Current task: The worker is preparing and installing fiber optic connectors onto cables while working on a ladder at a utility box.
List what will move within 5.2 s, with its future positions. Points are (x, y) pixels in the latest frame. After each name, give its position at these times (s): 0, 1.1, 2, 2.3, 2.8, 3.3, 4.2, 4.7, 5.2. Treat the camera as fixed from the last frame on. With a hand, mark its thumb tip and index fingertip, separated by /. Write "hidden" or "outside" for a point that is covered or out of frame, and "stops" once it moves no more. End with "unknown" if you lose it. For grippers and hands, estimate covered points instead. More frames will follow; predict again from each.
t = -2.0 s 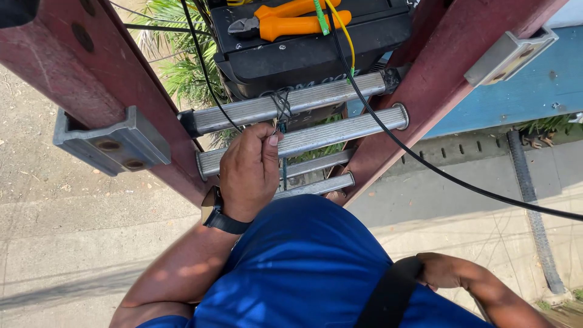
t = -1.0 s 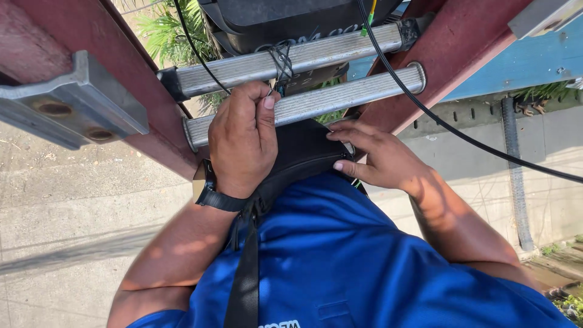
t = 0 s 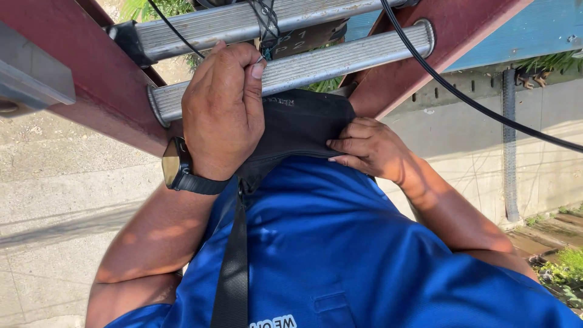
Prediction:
thin black fiber optic cable: (180, 35) (186, 39) (176, 64) (164, 64) (159, 50) (159, 51) (160, 63) (152, 60) (138, 53)
small orange fiber stripping tool: hidden hidden hidden hidden hidden hidden (310, 138) (361, 125) (319, 127)
left hand: (260, 62)/(253, 63) (267, 66)/(260, 66) (311, 152)/(295, 137) (277, 144)/(269, 140) (304, 119)/(283, 118) (304, 117)/(286, 118) (302, 130)/(282, 132) (293, 133)/(279, 134) (293, 129)/(319, 113)
right hand: (336, 162)/(333, 143) (374, 191)/(387, 175) (330, 160)/(318, 148) (327, 186)/(311, 174) (312, 192)/(299, 140) (307, 190)/(298, 144) (314, 144)/(307, 127) (351, 129)/(343, 105) (323, 132)/(315, 121)

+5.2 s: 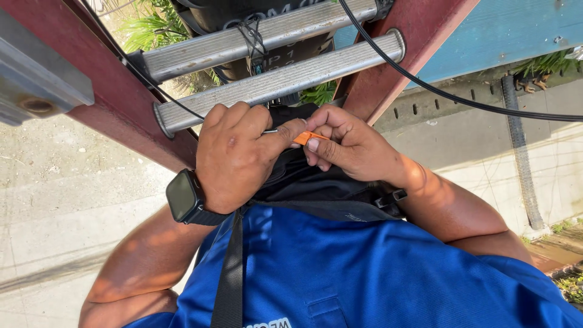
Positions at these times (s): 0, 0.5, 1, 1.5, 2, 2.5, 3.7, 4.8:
thin black fiber optic cable: (150, 85) (128, 54) (138, 34) (186, 50) outside (259, 11) (273, 22) (287, 39)
small orange fiber stripping tool: (310, 138) (307, 122) (296, 137) (287, 192) (258, 133) (233, 107) (215, 82) (197, 67)
left hand: (284, 139)/(305, 123) (291, 138)/(280, 123) (293, 153)/(290, 141) (279, 192)/(276, 191) (243, 142)/(236, 112) (230, 124)/(202, 94) (211, 91)/(212, 45) (208, 93)/(192, 38)
right hand: (314, 142)/(306, 133) (332, 129)/(321, 116) (320, 96)/(287, 81) (282, 149)/(274, 141) (341, 85)/(332, 78) (293, 100)/(283, 85) (280, 109)/(277, 95) (286, 123)/(287, 110)

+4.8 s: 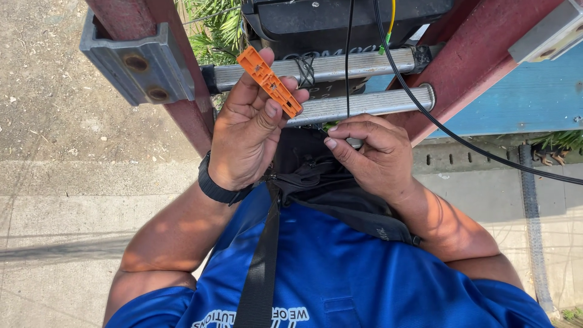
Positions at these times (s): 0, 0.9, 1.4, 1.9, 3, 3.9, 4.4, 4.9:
thin black fiber optic cable: (347, 73) (354, 79) (356, 81) (358, 80) (354, 83) (373, 79) (388, 80) (396, 79)
small orange fiber stripping tool: (270, 82) (278, 89) (278, 86) (280, 84) (296, 103) (298, 113) (293, 109) (304, 117)
left hand: (275, 105)/(270, 58) (282, 114)/(248, 60) (278, 108)/(233, 53) (279, 106)/(237, 53) (301, 125)/(275, 69) (307, 130)/(293, 81) (241, 95)/(305, 103) (297, 118)/(312, 102)
right hand: (329, 143)/(334, 131) (341, 147)/(346, 137) (342, 151)/(348, 142) (344, 150)/(349, 140) (337, 145)/(341, 135) (331, 139)/(330, 125) stops

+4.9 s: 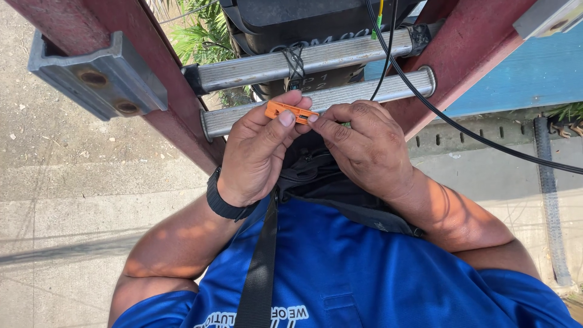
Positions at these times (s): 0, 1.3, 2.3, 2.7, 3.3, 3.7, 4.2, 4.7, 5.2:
thin black fiber optic cable: (386, 66) (434, 63) (424, 65) (418, 62) (429, 64) (432, 61) (425, 50) (433, 46) (415, 48)
small orange fiber stripping tool: (291, 113) (239, 100) (211, 125) (276, 114) (240, 108) (300, 115) (302, 93) outside outside
left hand: (283, 116)/(299, 97) (255, 102)/(249, 91) (262, 112)/(227, 121) (320, 127)/(288, 105) (271, 109)/(257, 101) (303, 124)/(309, 96) (302, 110)/(300, 69) outside (331, 110)/(329, 84)
right hand: (323, 135)/(313, 121) (361, 137)/(362, 126) (356, 137)/(357, 127) (349, 139)/(349, 127) (361, 133)/(363, 124) (360, 129)/(367, 120) (354, 115)/(364, 108) (360, 115)/(370, 107) (351, 116)/(369, 112)

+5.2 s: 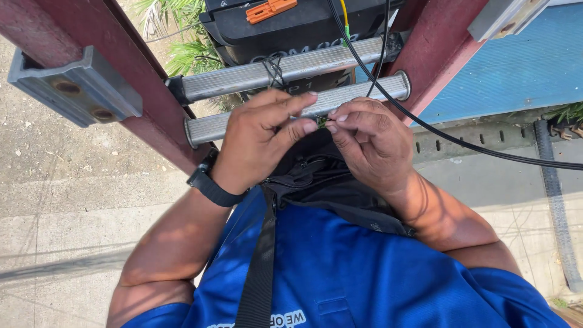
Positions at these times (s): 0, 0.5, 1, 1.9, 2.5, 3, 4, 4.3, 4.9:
thin black fiber optic cable: (381, 59) (317, 80) (235, 88) (215, 96) (223, 99) (218, 102) (217, 103) (216, 99) (218, 69)
green and white fiber connector: hidden hidden hidden hidden hidden hidden (328, 206) (340, 177) (331, 157)
left hand: (308, 118)/(306, 95) (294, 145)/(291, 138) (300, 141)/(314, 142) (303, 164)/(291, 164) (305, 166)/(296, 163) (306, 168)/(295, 166) (310, 172)/(296, 172) (308, 170)/(295, 169) (317, 169)/(322, 148)
right hand: (328, 124)/(342, 119) (333, 162)/(340, 152) (326, 183)/(324, 163) (343, 224)/(315, 212) (327, 175)/(327, 173) (322, 177)/(329, 177) (335, 219)/(332, 208) (344, 187)/(347, 179) (338, 164)/(339, 148)

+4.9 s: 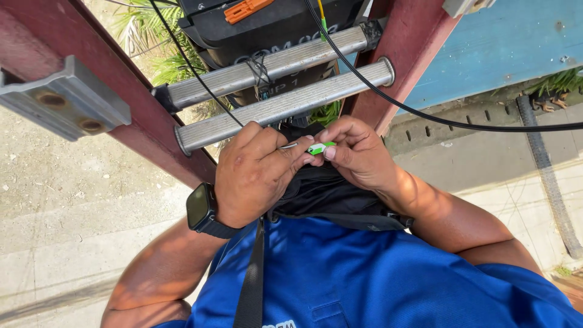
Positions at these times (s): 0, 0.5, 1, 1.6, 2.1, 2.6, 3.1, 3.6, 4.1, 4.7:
thin black fiber optic cable: (194, 71) (166, 54) (148, 61) (169, 82) (120, 89) (135, 102) (134, 102) (177, 94) (195, 93) (194, 98)
green and white fiber connector: (320, 148) (294, 121) (267, 102) (280, 150) (292, 145) (287, 138) (284, 131) (308, 125) (314, 124) (308, 124)
left hand: (307, 162)/(309, 139) (292, 139)/(284, 122) (265, 114)/(262, 99) (275, 160)/(271, 146) (244, 149)/(257, 118) (285, 149)/(272, 140) (284, 143)/(268, 139) (309, 151)/(288, 131) (312, 154)/(292, 130) (306, 159)/(287, 129)
right hand: (329, 155)/(328, 139) (301, 136)/(308, 123) (275, 115)/(275, 97) (287, 159)/(287, 144) (302, 151)/(304, 133) (304, 142)/(300, 129) (328, 164)/(333, 157) (321, 172)/(326, 139) (320, 173)/(318, 163) (321, 172)/(318, 149)

